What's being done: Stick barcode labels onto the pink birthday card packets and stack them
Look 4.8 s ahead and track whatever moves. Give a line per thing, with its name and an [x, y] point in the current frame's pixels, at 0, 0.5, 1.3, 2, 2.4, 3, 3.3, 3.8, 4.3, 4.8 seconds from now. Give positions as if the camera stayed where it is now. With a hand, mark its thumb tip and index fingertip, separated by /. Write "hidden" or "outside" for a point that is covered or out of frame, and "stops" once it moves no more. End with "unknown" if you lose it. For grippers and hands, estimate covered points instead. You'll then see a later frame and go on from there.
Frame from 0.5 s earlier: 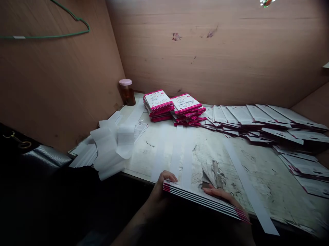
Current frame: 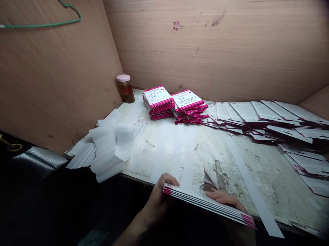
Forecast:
stack of pink birthday card packets: [208, 205] [259, 172] [245, 168] [247, 171] [250, 170] [244, 171] [243, 171] [242, 171] [247, 170] [248, 170]
white paper strip: [252, 186] [252, 186] [253, 200] [260, 203] [263, 204] [249, 176] [248, 176] [246, 176] [248, 172] [248, 172]
left hand: [176, 191]/[175, 187] [238, 185]/[235, 159] [238, 187]/[240, 169] [240, 188]/[244, 171] [240, 188]/[248, 167] [239, 189]/[243, 172] [238, 190]/[241, 172] [239, 190]/[246, 172] [240, 180]/[243, 174] [240, 189]/[247, 174]
right hand: [219, 205]/[216, 200] [269, 166]/[264, 159] [235, 143]/[232, 136] [255, 172]/[248, 170] [294, 230]/[284, 221] [248, 162]/[250, 166] [246, 163]/[249, 166] [243, 162]/[248, 165] [243, 190]/[242, 185] [246, 206]/[238, 199]

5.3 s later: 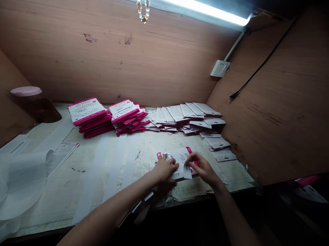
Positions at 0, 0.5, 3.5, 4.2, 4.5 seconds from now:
stack of pink birthday card packets: [177, 165] [178, 166] [123, 109] stops
stack of pink birthday card packets: hidden hidden [222, 159] [193, 168] [194, 170]
left hand: [176, 185]/[180, 167] [176, 186]/[179, 167] [160, 175]/[159, 152] [165, 153]/[167, 148] [171, 172]/[172, 157]
right hand: [187, 165]/[186, 164] [177, 158]/[177, 155] [244, 174]/[238, 165] [208, 184]/[207, 177] [206, 183]/[205, 175]

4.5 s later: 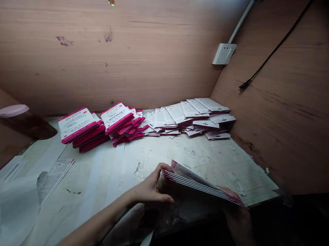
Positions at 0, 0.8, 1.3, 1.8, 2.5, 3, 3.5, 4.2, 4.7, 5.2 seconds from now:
stack of pink birthday card packets: [202, 187] [206, 192] [218, 189] [204, 178] [118, 181] [127, 175] [126, 176] [128, 176] [127, 176] [124, 176]
white paper strip: [127, 169] [127, 169] [127, 169] [127, 169] [127, 169] [127, 169] [125, 183] [122, 210] [118, 214] [122, 181]
left hand: [173, 194]/[173, 173] [177, 183]/[178, 181] unknown
right hand: [218, 201]/[216, 189] [244, 196]/[240, 177] [214, 199]/[220, 187] [232, 197]/[227, 179] [135, 172]/[139, 165] [137, 160]/[139, 154] unknown

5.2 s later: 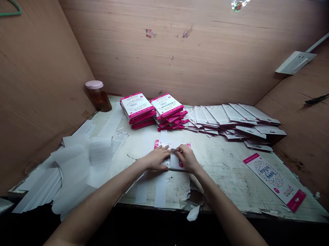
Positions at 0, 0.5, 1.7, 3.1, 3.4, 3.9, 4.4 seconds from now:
stack of pink birthday card packets: [173, 156] [173, 157] [175, 156] [172, 158] [172, 157] [166, 101] [169, 102]
single pink birthday card packet: [272, 180] [272, 180] [272, 180] [272, 180] [272, 180] [272, 180] [277, 174]
left hand: [167, 170]/[173, 158] [168, 171]/[174, 157] [166, 171]/[173, 158] [171, 167]/[173, 148] [176, 148]/[174, 142] [166, 101]/[163, 96] [215, 162]/[209, 156]
right hand: [177, 152]/[177, 155] [174, 151]/[178, 154] [146, 196]/[148, 200] [176, 164]/[179, 149] [183, 166]/[182, 157] [227, 180]/[229, 171] [282, 190]/[276, 175]

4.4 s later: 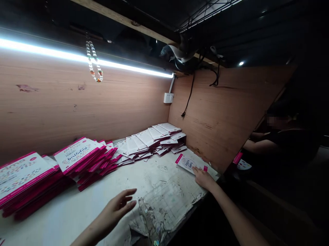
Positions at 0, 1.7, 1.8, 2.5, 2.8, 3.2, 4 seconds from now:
single pink birthday card packet: [193, 166] [134, 202] [140, 204] [146, 211] [150, 210] [151, 207] [151, 207]
bunch of pink birthday card packets: hidden [166, 151] [159, 175] [145, 201] [149, 200] [174, 200] [151, 178]
left hand: [135, 199]/[137, 191] [112, 216]/[109, 202] [116, 215]/[114, 203] [126, 214]/[123, 201] [130, 209]/[128, 202] [131, 198]/[136, 193] [124, 187]/[126, 181]
right hand: [198, 177]/[192, 168] [178, 153]/[175, 152] [174, 175]/[171, 174] [166, 193]/[167, 186] [168, 207]/[166, 203] [205, 204]/[197, 197] [195, 184]/[192, 181]

